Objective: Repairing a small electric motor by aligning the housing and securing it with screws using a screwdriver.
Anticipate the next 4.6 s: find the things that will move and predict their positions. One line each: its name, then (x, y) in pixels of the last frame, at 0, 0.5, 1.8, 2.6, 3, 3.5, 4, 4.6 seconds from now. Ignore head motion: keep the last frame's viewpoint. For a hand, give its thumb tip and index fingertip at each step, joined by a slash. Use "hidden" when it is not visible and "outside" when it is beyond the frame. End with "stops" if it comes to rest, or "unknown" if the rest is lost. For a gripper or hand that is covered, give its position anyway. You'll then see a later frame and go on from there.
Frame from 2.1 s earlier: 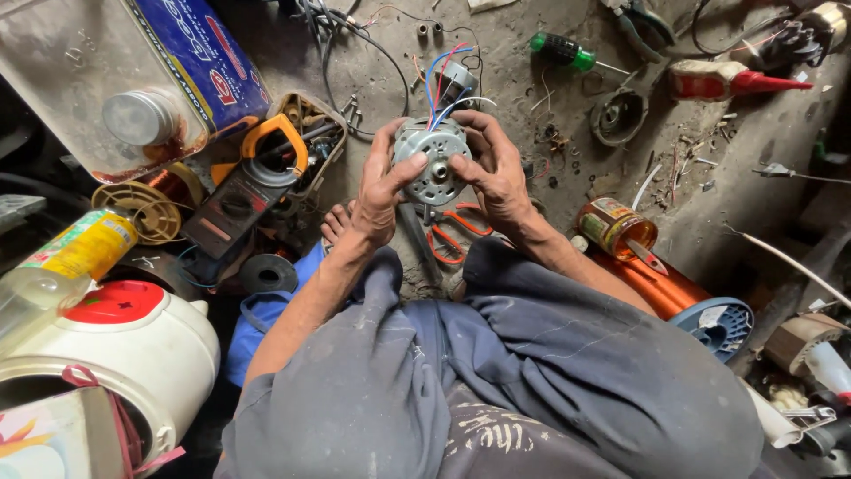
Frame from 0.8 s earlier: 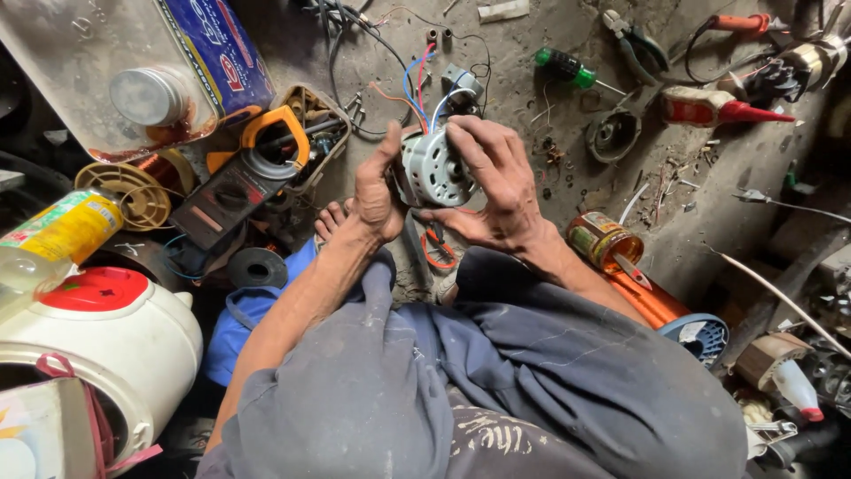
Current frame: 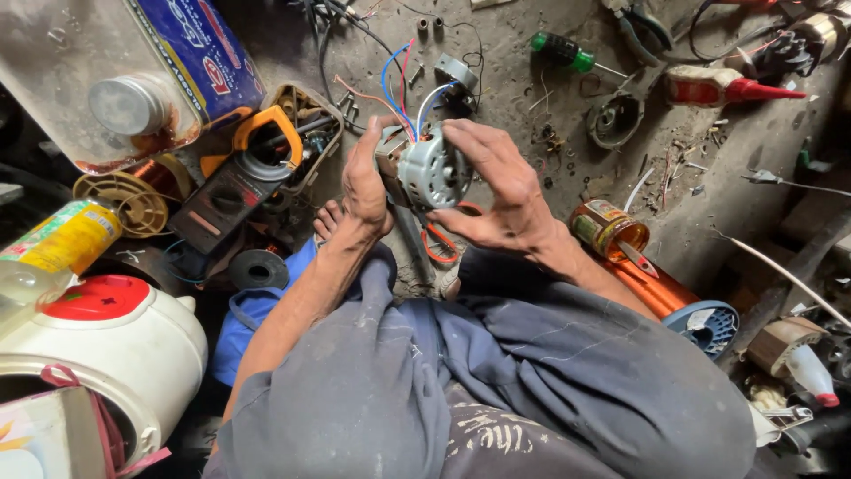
left hand: (382, 115)/(407, 111) (375, 112)/(398, 112) (360, 119)/(408, 117) (382, 138)/(410, 126) (381, 136)/(408, 116) (384, 145)/(407, 122) (375, 148)/(398, 127) (390, 135)/(412, 126)
right hand: (430, 212)/(450, 126) (427, 210)/(452, 125) (422, 220)/(438, 139) (415, 215)/(422, 146) (414, 221)/(453, 124) (411, 209)/(440, 134) (405, 207)/(434, 128) (431, 195)/(441, 143)

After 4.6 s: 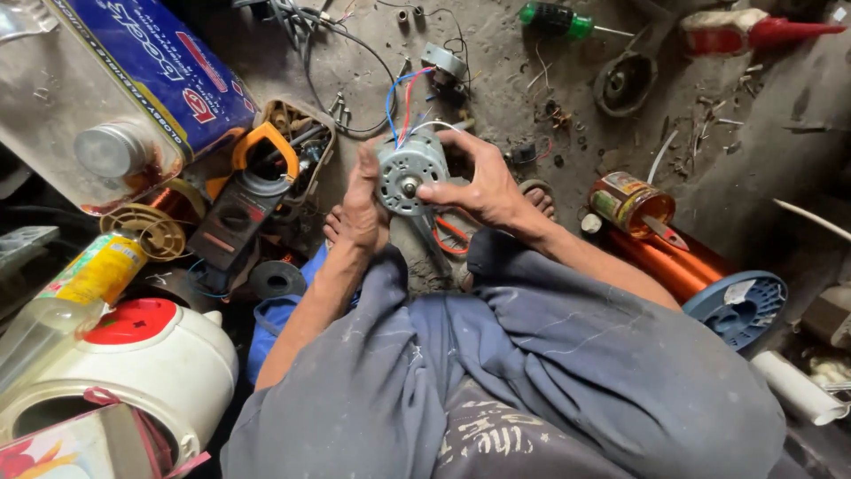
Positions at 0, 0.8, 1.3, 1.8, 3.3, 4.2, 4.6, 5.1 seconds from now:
small silver electric motor with coloured wires: (411, 176) (372, 180) (373, 177) (369, 184) (371, 171) (338, 170) (341, 174) (353, 178)
hammer with grey metal handle: (433, 249) (433, 249) (433, 249) (433, 249) (468, 149) (456, 203) (431, 197) (431, 197)
left hand: (371, 148)/(396, 133) (302, 149)/(375, 143) (312, 150)/(394, 147) (309, 150)/(390, 142) (364, 162)/(349, 150) (279, 148)/(322, 135) (281, 160)/(349, 134) (292, 164)/(368, 139)
right hand: (419, 200)/(426, 146) (453, 145)/(452, 163) (455, 133)/(476, 182) (452, 142)/(458, 173) (477, 154)/(473, 145) (463, 215)/(467, 198) (435, 155)/(424, 147) (440, 135)/(449, 182)

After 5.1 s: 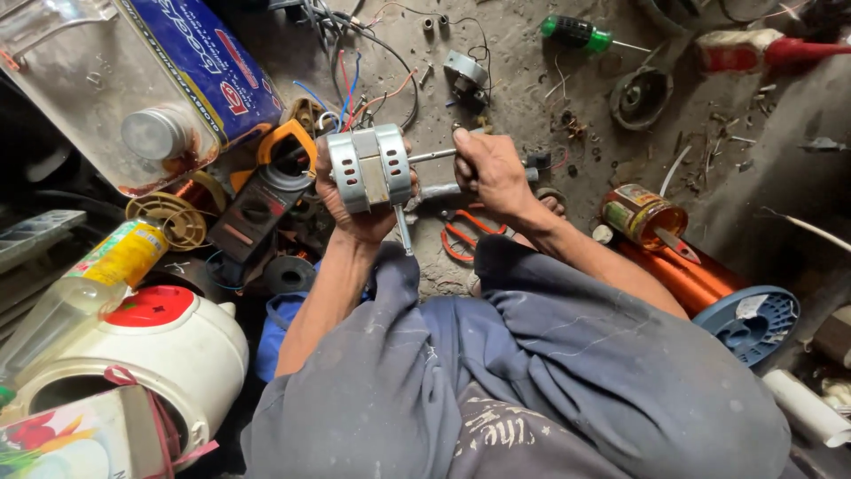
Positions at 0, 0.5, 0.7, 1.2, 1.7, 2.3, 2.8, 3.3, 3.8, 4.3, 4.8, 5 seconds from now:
small silver electric motor with coloured wires: (370, 168) (360, 166) (362, 168) (375, 171) (371, 174) (370, 174) (365, 174) (371, 174) (378, 175) (391, 172) stops
left hand: (311, 151)/(387, 131) (307, 149)/(388, 129) (308, 149)/(392, 129) (315, 148)/(389, 133) (319, 152)/(380, 137) (317, 153)/(395, 137) (315, 153)/(397, 137) (324, 150)/(400, 138) (326, 149)/(403, 143) (341, 147)/(384, 138) (341, 140)/(380, 136) (335, 143)/(375, 136)
right hand: (460, 130)/(465, 178) (447, 150)/(445, 153) (450, 152)/(445, 150) (461, 144)/(466, 186) (454, 142)/(462, 184) (450, 148)/(452, 170) (453, 153)/(458, 181) (460, 145)/(460, 183) (465, 150)/(475, 198) (472, 145)/(477, 197) (464, 148)/(463, 178) (485, 137)/(472, 177)

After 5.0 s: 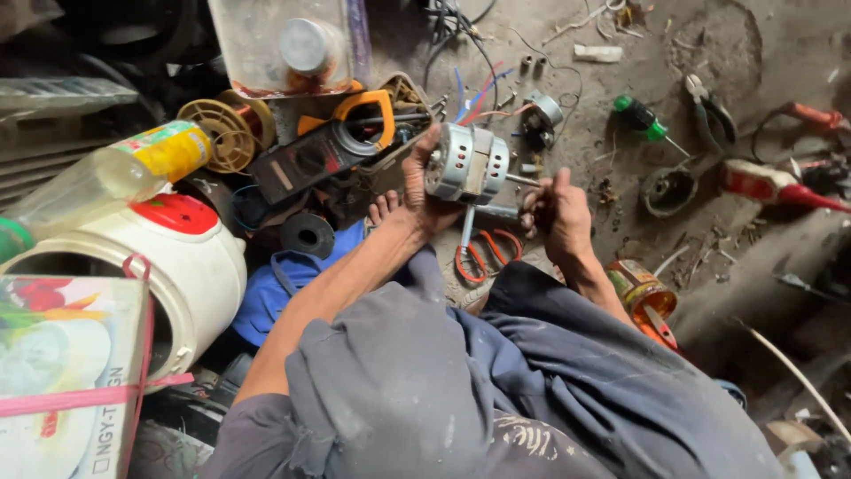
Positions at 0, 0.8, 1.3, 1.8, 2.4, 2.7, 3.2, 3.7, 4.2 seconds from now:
small silver electric motor with coloured wires: (469, 164) (461, 168) (442, 162) (432, 141) (447, 169) (476, 190) (496, 166) (483, 174) (480, 184)
hammer with grey metal handle: (499, 212) (499, 212) (499, 212) (499, 212) (527, 230) (688, 159) (688, 145) (688, 132) (688, 132)
left hand: (433, 122)/(466, 131) (425, 130)/(465, 143) (405, 126)/(477, 141) (389, 123)/(466, 115) (412, 158)/(434, 133) (478, 200)/(467, 153) (502, 190)/(479, 142) (488, 202)/(469, 151) (497, 207)/(467, 155)
right hand: (561, 168)/(531, 200) (536, 177)/(529, 202) (684, 286)/(634, 263) (599, 244)/(599, 256) (523, 244)/(537, 240) (671, 191)/(681, 162) (685, 89)/(721, 94) (498, 105)/(507, 107) (512, 171)/(509, 161)

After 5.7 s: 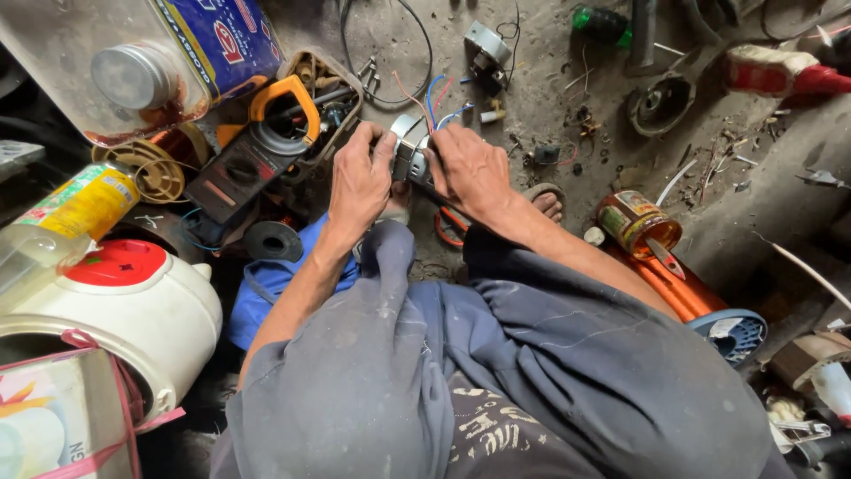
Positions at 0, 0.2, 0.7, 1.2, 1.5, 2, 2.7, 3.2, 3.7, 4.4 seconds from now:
small silver electric motor with coloured wires: (411, 149) (409, 147) (418, 130) (422, 131) (416, 136) (413, 139) (413, 142) (412, 142) (414, 142) (422, 145)
screwdriver with green and black handle: (612, 29) (612, 29) (612, 29) (656, 39) (686, 46) (499, 180) (488, 183) (494, 179) (499, 177) (505, 173)
left hand: (387, 130)/(389, 149) (386, 132)/(397, 132) (407, 161)/(419, 151) (389, 163)/(410, 128) (394, 154)/(400, 134) (381, 127)/(387, 119) (393, 131)/(394, 127) (393, 137)/(395, 132) (397, 138)/(401, 127) (403, 140)/(409, 129)
right hand: (426, 149)/(439, 149) (426, 149)/(427, 151) (549, 106)/(548, 70) outside (680, 75)/(762, 36) (491, 190)/(493, 163) (482, 194)/(483, 168) (494, 198)/(506, 167) (493, 193)/(515, 158) (496, 185)/(525, 145)

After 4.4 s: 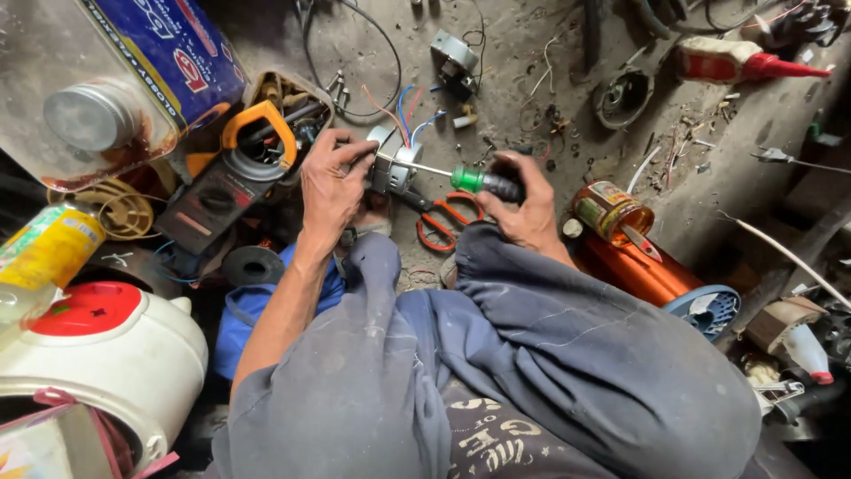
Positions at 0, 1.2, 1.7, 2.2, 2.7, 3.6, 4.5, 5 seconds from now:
small silver electric motor with coloured wires: (394, 161) (382, 158) (385, 157) (386, 158) (388, 156) (379, 154) stops
screwdriver with green and black handle: (479, 182) (474, 186) (471, 190) (470, 189) (471, 187) (454, 189) stops
left hand: (374, 158)/(380, 146) (374, 182)/(372, 142) (407, 189)/(372, 140) (409, 183)/(374, 146) (365, 155)/(369, 147) (353, 149)/(358, 144) (398, 193)/(356, 145) (401, 193)/(361, 153)
right hand: (471, 196)/(495, 154) (480, 189)/(489, 167) (475, 198)/(482, 175) (476, 192)/(485, 176) (467, 203)/(489, 164) (454, 208)/(452, 171) (456, 207)/(435, 182) (446, 200)/(438, 174)

